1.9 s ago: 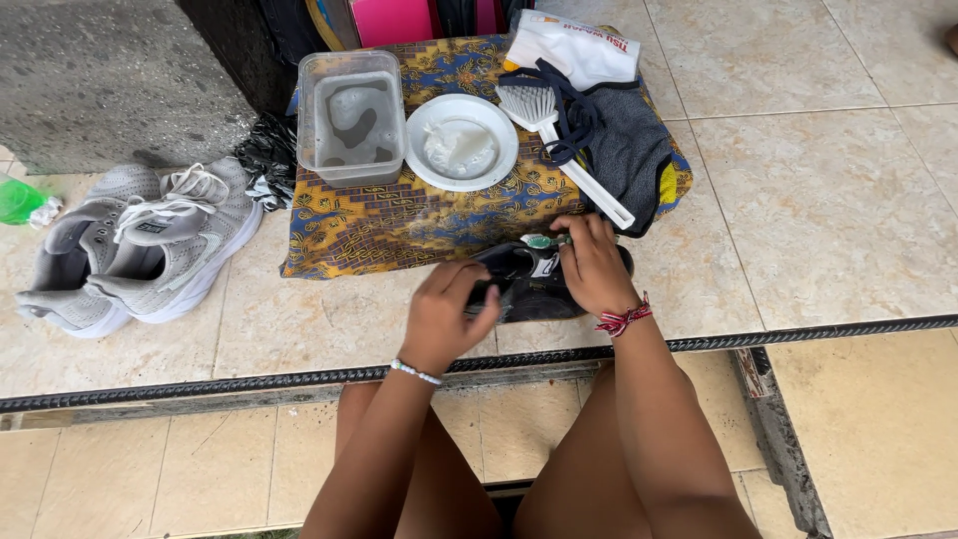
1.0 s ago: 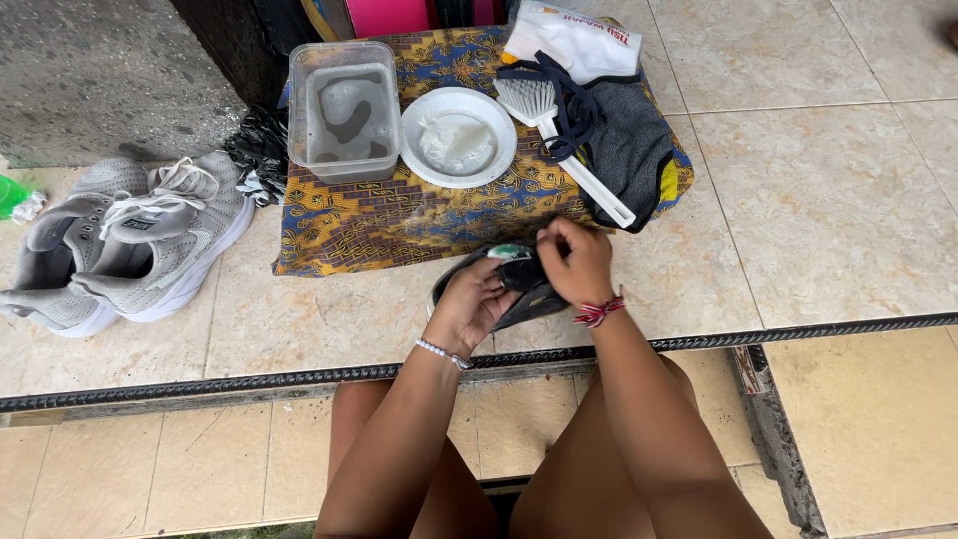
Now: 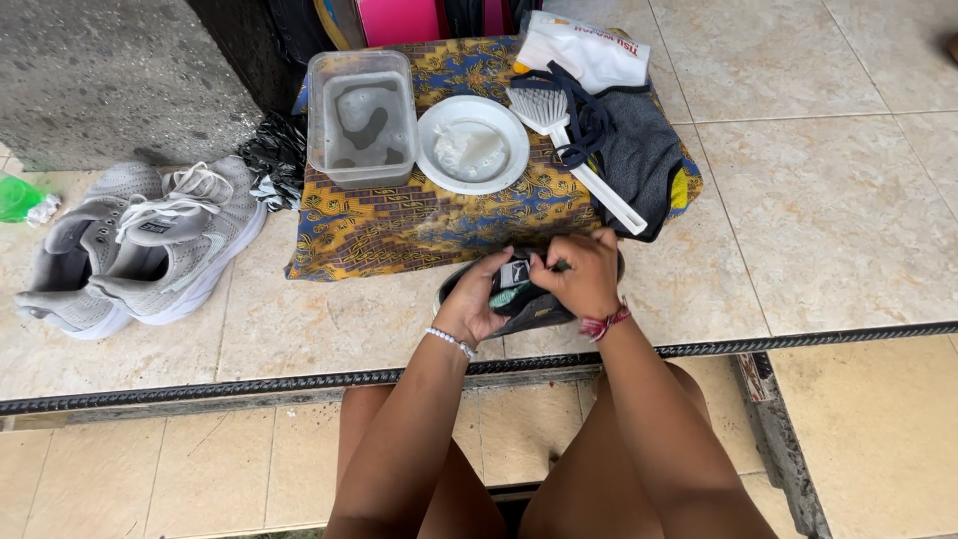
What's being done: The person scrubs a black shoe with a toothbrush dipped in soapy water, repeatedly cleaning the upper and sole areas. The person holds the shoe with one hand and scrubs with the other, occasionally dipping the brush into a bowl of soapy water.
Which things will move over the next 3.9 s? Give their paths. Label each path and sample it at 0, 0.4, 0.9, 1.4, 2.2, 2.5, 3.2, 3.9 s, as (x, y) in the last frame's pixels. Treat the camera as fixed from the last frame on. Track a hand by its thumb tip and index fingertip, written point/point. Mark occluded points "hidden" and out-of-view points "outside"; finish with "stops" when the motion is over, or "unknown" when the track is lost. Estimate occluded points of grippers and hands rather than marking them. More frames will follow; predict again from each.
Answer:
green toothbrush: (527, 284) (563, 246) (531, 287) (551, 259) (535, 245) (541, 269) (533, 292) (565, 242)
left hand: (507, 249)/(523, 264) (507, 249)/(527, 261) (512, 267)/(521, 274) (504, 264)/(520, 269) (493, 269)/(511, 271) (505, 255)/(525, 256) (518, 247)/(534, 260) (513, 240)/(536, 256)
right hand: (529, 249)/(553, 267) (572, 225)/(592, 239) (531, 261)/(557, 273) (555, 239)/(574, 256) (544, 225)/(563, 247) (554, 244)/(564, 255) (539, 262)/(558, 272) (585, 220)/(597, 235)

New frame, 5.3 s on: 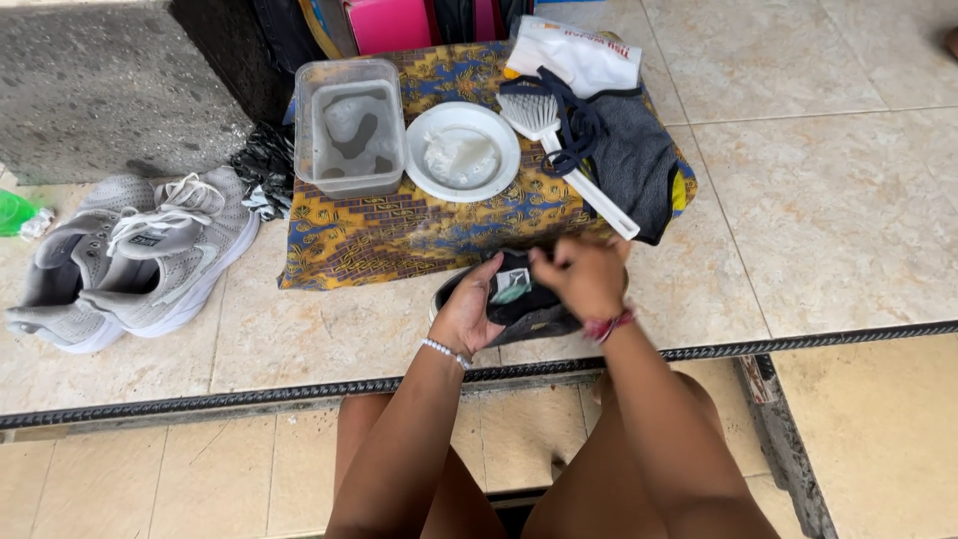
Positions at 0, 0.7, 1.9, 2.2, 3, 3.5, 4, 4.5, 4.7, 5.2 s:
green toothbrush: (533, 283) (568, 263) (425, 140) (387, 165) (533, 265) (523, 287) (517, 294) (553, 255) (560, 250) (531, 257)
left hand: (504, 254)/(528, 268) (499, 249)/(520, 264) (507, 246)/(524, 256) (506, 237)/(524, 251) (491, 249)/(516, 265) (494, 252)/(517, 266) (495, 251)/(511, 266) (492, 245)/(495, 271) (491, 242)/(495, 270) (488, 243)/(502, 262)
right hand: (525, 256)/(557, 266) (565, 242)/(597, 257) (467, 149)/(446, 145) (401, 155)/(397, 162) (542, 251)/(559, 260) (523, 255)/(544, 266) (522, 262)/(542, 270) (564, 238)/(577, 247) (574, 226)/(589, 238) (541, 239)/(555, 250)

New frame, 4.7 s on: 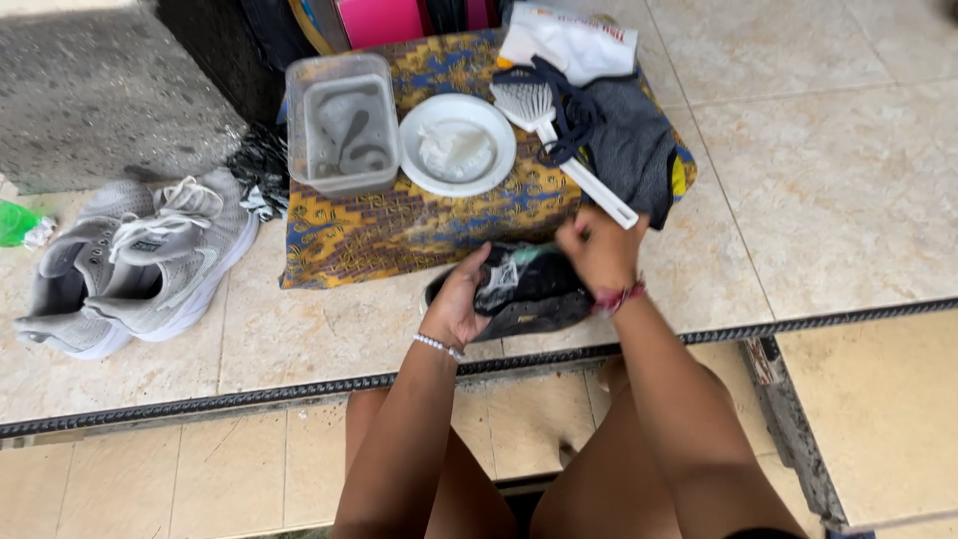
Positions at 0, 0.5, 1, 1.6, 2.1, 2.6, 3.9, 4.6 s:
green toothbrush: (551, 249) (522, 257) (511, 265) (508, 285) (561, 246) (521, 298) (529, 287) (561, 252)
left hand: (480, 243)/(488, 269) (478, 244)/(494, 261) (466, 253)/(486, 260) (468, 240)/(494, 259) (485, 249)/(505, 263) (491, 248)/(512, 264) (492, 244)/(515, 265) (487, 261)/(489, 271)
right hand: (565, 224)/(580, 235) (532, 238)/(546, 249) (521, 243)/(535, 260) (515, 253)/(532, 269) (578, 228)/(593, 242) (523, 269)/(542, 281) (539, 262)/(553, 275) (567, 230)/(585, 248)

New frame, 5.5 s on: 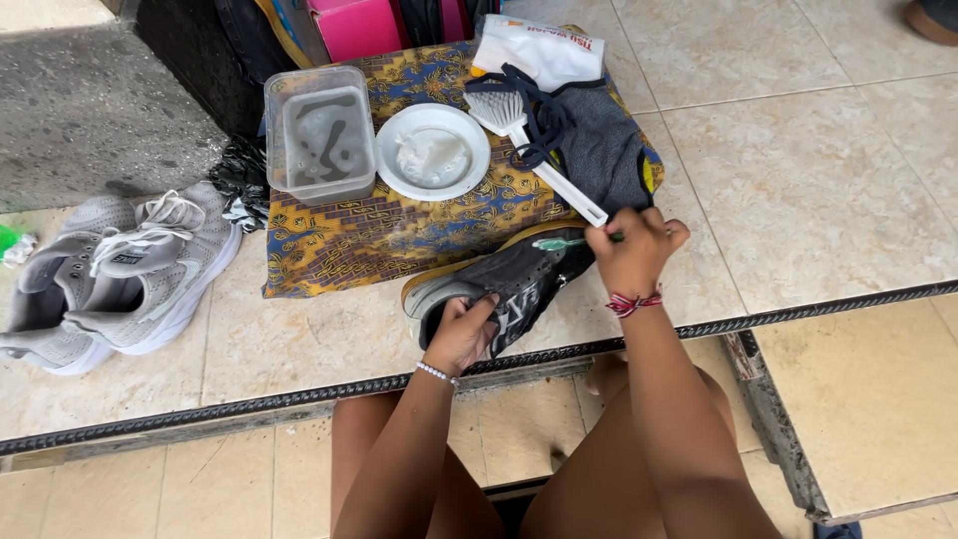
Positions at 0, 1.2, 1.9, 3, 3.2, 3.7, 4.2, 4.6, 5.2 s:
black sneaker with gum sole: (506, 284) (477, 298) (478, 302) (478, 298) (471, 283) (484, 268) (499, 263) (500, 270) (494, 278)
green toothbrush: (578, 241) (451, 159) (447, 183) (431, 195) (473, 246) (504, 262) (488, 274) (550, 253) (504, 273)
left hand: (490, 311)/(488, 294) (445, 315)/(452, 297) (452, 314)/(456, 295) (454, 310)/(460, 290) (464, 299)/(466, 283) (480, 285)/(490, 303) (502, 312)/(506, 306) (500, 315)/(505, 292) (450, 256)/(502, 258)
right hand: (600, 226)/(615, 240) (489, 183)/(474, 168) (483, 203)/(465, 192) (472, 210)/(454, 205) (503, 270)/(479, 244) (527, 302)/(501, 269) (513, 313)/(487, 282) (546, 303)/(529, 265) (527, 309)/(501, 276)

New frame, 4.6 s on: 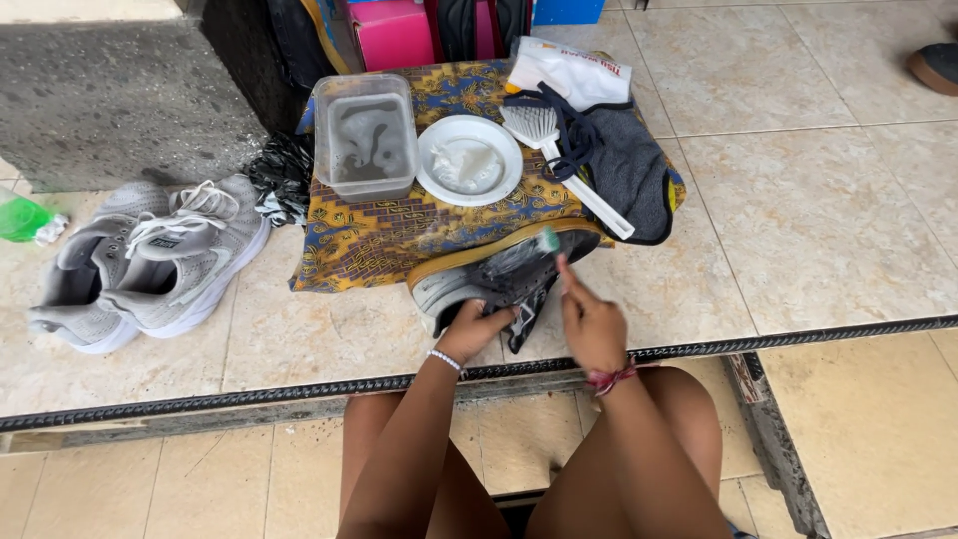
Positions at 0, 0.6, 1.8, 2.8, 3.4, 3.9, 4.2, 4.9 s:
green toothbrush: (557, 255) (510, 273) (534, 285) (590, 263) (591, 263) (525, 295) (520, 283) (510, 297)
left hand: (502, 318)/(508, 297) (458, 255)/(508, 260) (469, 273)/(514, 282) (477, 278)/(512, 283) (478, 272)/(513, 277) (479, 273)/(512, 279) (514, 320)/(510, 292) (510, 318)/(507, 302)
right hand: (551, 303)/(535, 265) (532, 309)/(507, 275) (546, 268)/(551, 276) (622, 244)/(624, 266) (539, 282)/(551, 305) (550, 260)/(556, 280) (532, 259)/(546, 273) (519, 272)/(534, 290)

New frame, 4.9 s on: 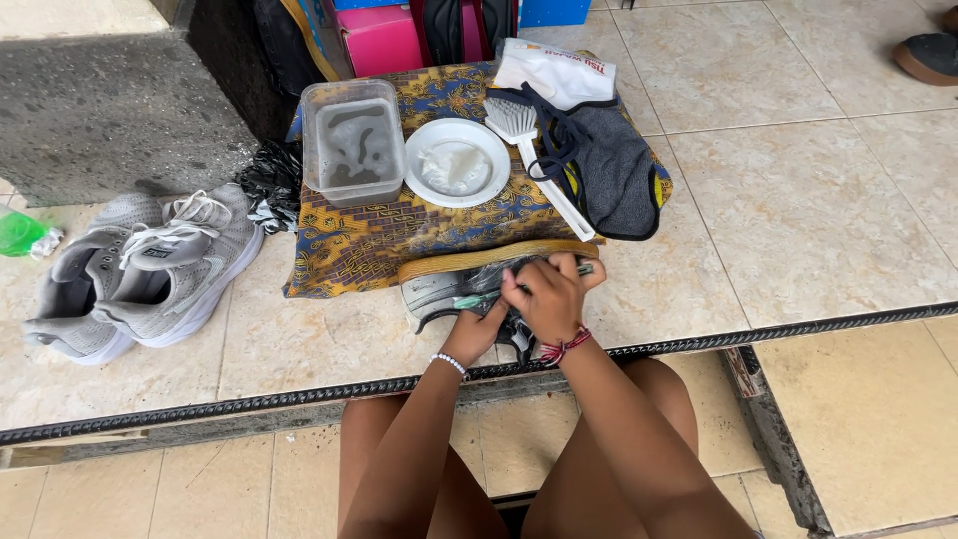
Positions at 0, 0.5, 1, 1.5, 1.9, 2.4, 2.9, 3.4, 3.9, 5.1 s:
green toothbrush: (497, 295) (580, 249) (545, 280) (569, 260) (548, 266) (495, 294) (547, 267) (581, 252) (554, 261) (553, 251)
left hand: (501, 316)/(499, 301) (504, 308)/(487, 311) (508, 297)/(475, 320) (502, 320)/(500, 306) (509, 318)/(503, 301) (507, 318)/(502, 302) (505, 301)/(501, 281) (502, 300)/(500, 283) (502, 306)/(501, 295) (427, 279)/(456, 271)
right hand: (506, 270)/(521, 287) (608, 231)/(612, 250) (566, 254)/(569, 274) (595, 245)/(597, 260) (573, 251)/(576, 266) (518, 267)/(522, 286) (570, 250)/(576, 266) (606, 238)/(607, 257) (582, 244)/(585, 260) (580, 235)/(583, 254)

